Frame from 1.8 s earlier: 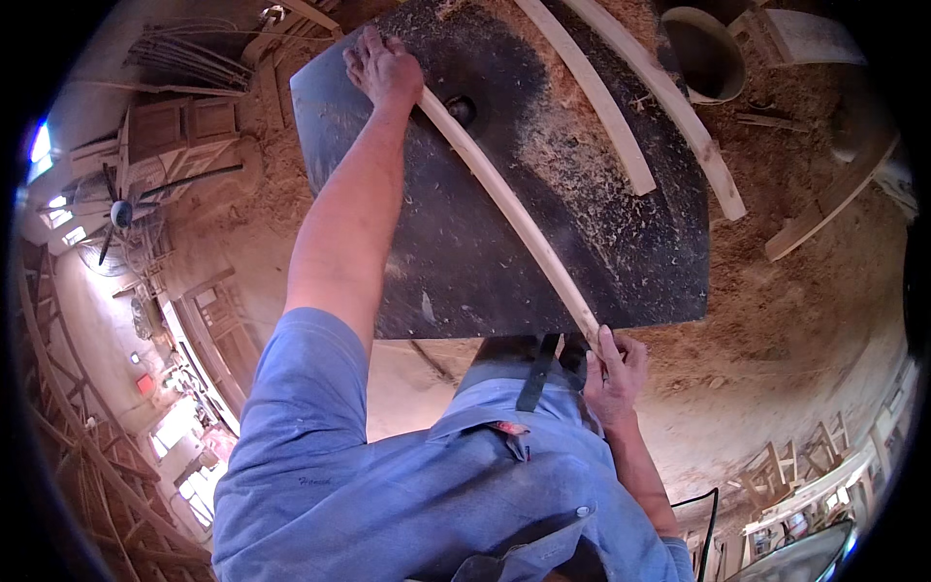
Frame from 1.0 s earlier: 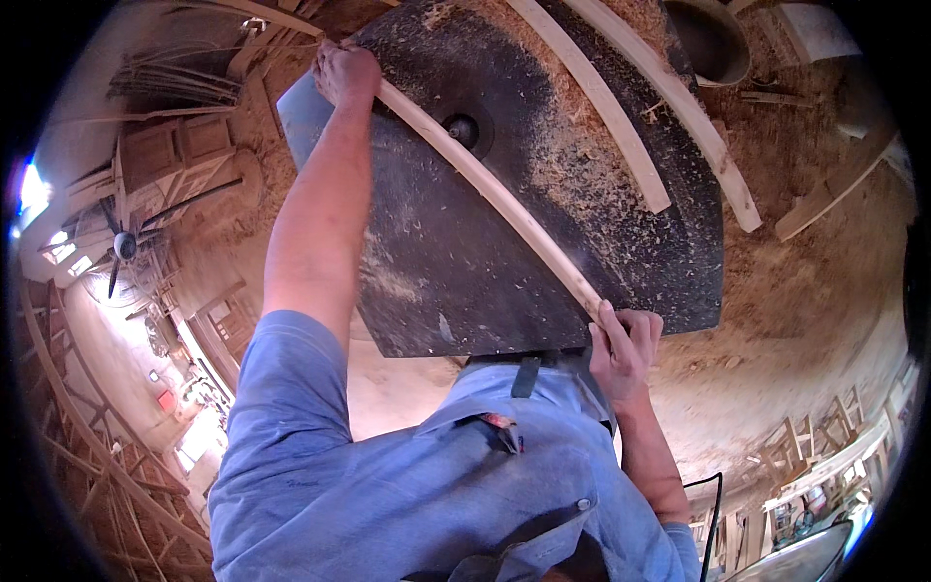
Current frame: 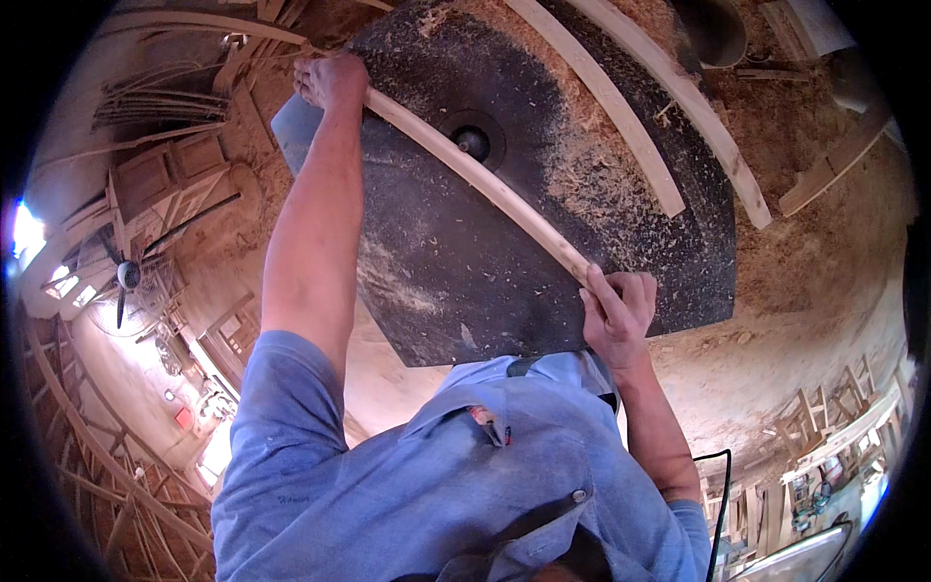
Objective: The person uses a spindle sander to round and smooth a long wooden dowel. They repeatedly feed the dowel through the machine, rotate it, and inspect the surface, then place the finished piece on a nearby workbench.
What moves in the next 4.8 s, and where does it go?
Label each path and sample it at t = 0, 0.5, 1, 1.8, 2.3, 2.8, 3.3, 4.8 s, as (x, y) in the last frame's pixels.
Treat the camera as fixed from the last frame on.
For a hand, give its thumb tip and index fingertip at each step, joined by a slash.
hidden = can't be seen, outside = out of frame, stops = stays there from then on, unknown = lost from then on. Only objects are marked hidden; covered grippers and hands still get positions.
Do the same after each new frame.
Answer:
long curved rounded wooden dowel: (465, 166) (446, 152) (419, 132) (398, 126) (381, 106) (343, 111) (488, 274) (589, 280)
left hand: (339, 52)/(295, 61) (355, 65)/(310, 72) (366, 73)/(318, 81) (335, 81)/(291, 81) (322, 54)/(273, 65) (293, 54)/(250, 58) (584, 278)/(629, 261) (587, 267)/(544, 246)
right hand: (590, 292)/(592, 265) (564, 263)/(565, 237) (523, 228)/(521, 197) (522, 234)/(522, 214) (542, 254)/(538, 235) (554, 261)/(550, 249) (692, 306)/(696, 264) (664, 381)/(675, 364)

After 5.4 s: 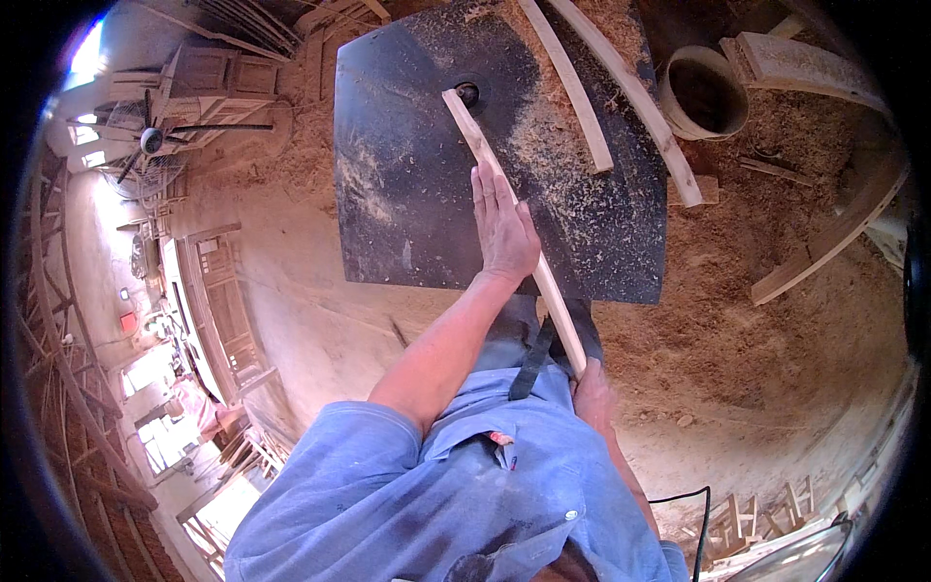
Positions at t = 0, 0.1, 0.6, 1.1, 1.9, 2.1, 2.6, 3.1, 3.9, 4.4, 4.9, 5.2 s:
long curved rounded wooden dowel: (525, 236) (524, 232) (509, 209) (508, 202) (507, 196) (505, 194) (505, 188) (497, 180) (488, 157) (483, 148) (479, 142) (474, 135)
right hand: (574, 379)/(586, 367) (573, 373)/(584, 362) (566, 352)/(575, 342) (563, 347)/(577, 325) (562, 332)/(575, 305) (562, 328)/(576, 300) (562, 334)/(574, 303) (560, 330)/(570, 301) (557, 306)/(565, 277) (554, 292)/(561, 264) (549, 283)/(558, 252) (546, 275)/(553, 244)

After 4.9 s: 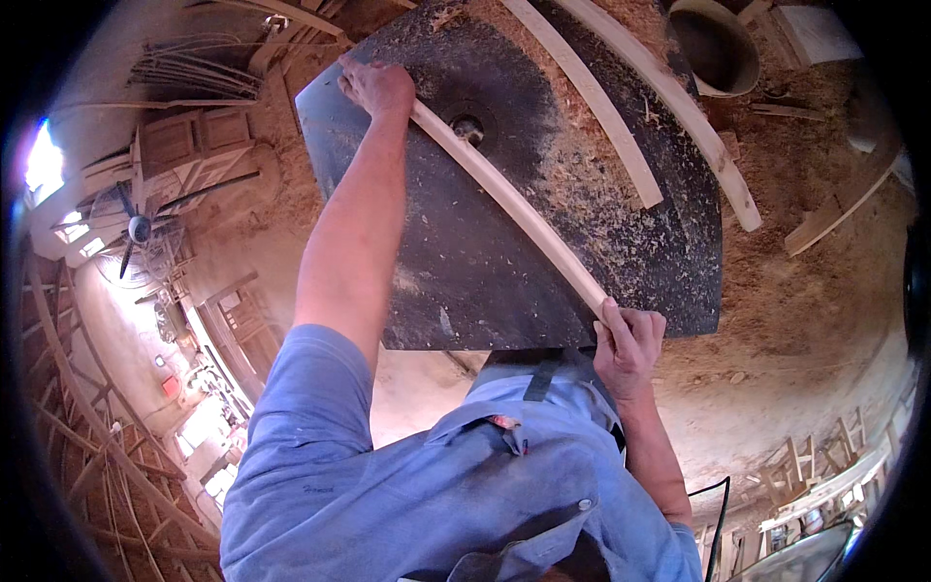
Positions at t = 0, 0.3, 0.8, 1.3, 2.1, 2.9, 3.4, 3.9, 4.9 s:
long curved rounded wooden dowel: (492, 180) (485, 174) (477, 155) (483, 171) (462, 142) (433, 130) (447, 131) (431, 127) (408, 110)
left hand: (381, 67)/(341, 59) (375, 65)/(334, 60) (372, 50)/(333, 49) (387, 68)/(342, 64) (380, 57)/(348, 35) (389, 76)/(337, 69) (391, 76)/(342, 63) (377, 70)/(329, 61) (360, 61)/(314, 56)
right hand: (602, 324)/(609, 297) (598, 317)/(603, 290) (585, 294)/(590, 266) (598, 313)/(603, 289) (559, 251)/(559, 223) (531, 229)/(526, 198) (507, 256)/(496, 212) (481, 254)/(478, 200) (446, 240)/(446, 175)

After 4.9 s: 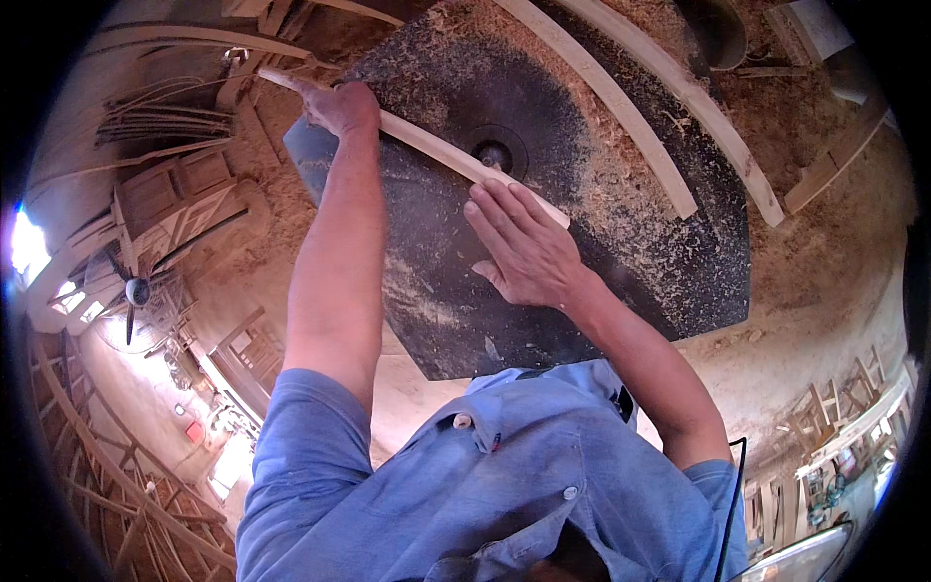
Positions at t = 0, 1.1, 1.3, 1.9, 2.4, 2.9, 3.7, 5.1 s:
long curved rounded wooden dowel: (415, 137) (390, 134) (383, 133) (362, 138) (338, 154) (304, 235) (339, 453) (403, 454)
left hand: (347, 88)/(293, 90) (318, 87)/(271, 91) (317, 91)/(268, 97) (301, 106)/(251, 120) (278, 124)/(237, 147) (217, 217)/(212, 242) (220, 427)/(226, 436) (316, 476)/(291, 450)

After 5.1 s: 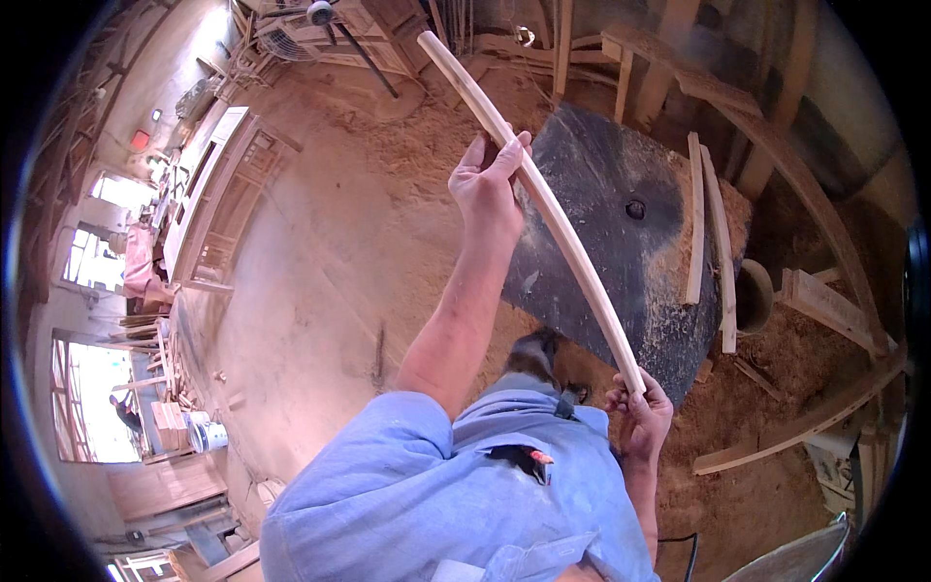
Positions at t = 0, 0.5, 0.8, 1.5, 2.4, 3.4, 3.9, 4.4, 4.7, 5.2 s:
long curved rounded wooden dowel: (547, 204) (575, 246) (597, 291) (601, 321) (610, 305) (611, 298) (608, 314) (609, 295) (618, 284) (615, 275)
left hand: (516, 142)/(507, 127) (582, 214)/(576, 204) (604, 267)/(603, 262) (609, 301)/(603, 272) (619, 289)/(618, 260) (620, 269)/(617, 240) (619, 292)/(615, 262) unknown
right hand: (634, 391)/(634, 367) (592, 399)/(601, 386) (595, 423)/(603, 419) (580, 433)/(585, 435) (576, 419)/(583, 420) (581, 404)/(593, 402) (574, 424)/(582, 421) (581, 404)/(602, 394) (591, 392)/(612, 380) (591, 390)/(612, 375)

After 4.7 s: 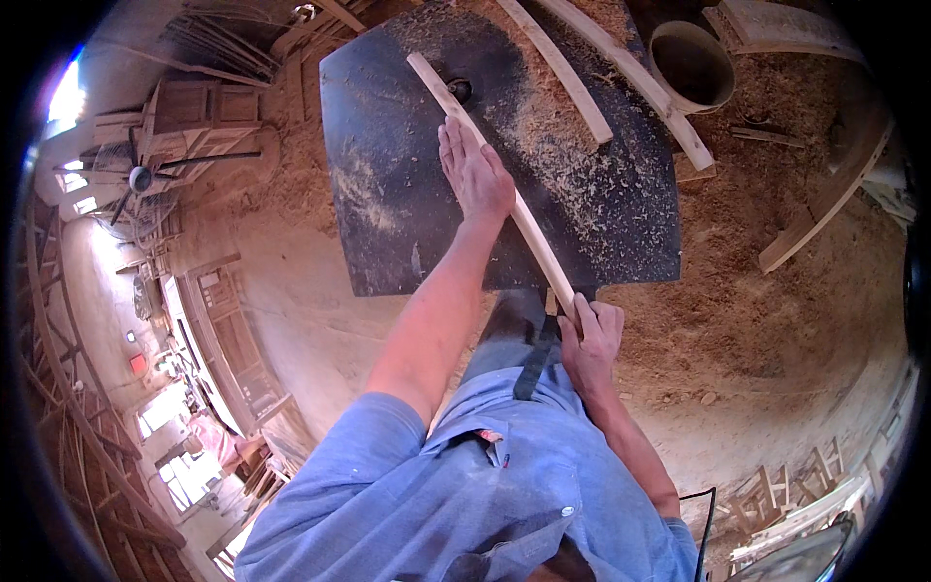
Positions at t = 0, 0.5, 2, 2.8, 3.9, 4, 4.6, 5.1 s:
long curved rounded wooden dowel: (505, 186) (497, 178) (400, 65) (471, 170) (581, 244) (580, 248) (553, 252) (538, 261)
left hand: (485, 146)/(458, 122) (408, 67)/(392, 57) (382, 74)/(368, 69) (423, 126)/(448, 119) (428, 148)/(485, 132) (422, 148)/(479, 130) (393, 168)/(407, 134) (372, 178)/(389, 151)
right hand: (565, 320)/(578, 296) (566, 318)/(575, 290) (463, 168)/(474, 148) (583, 330)/(565, 313) (658, 394)/(664, 370) (659, 394)/(666, 370) (671, 408)/(672, 388) (690, 408)/(688, 380)

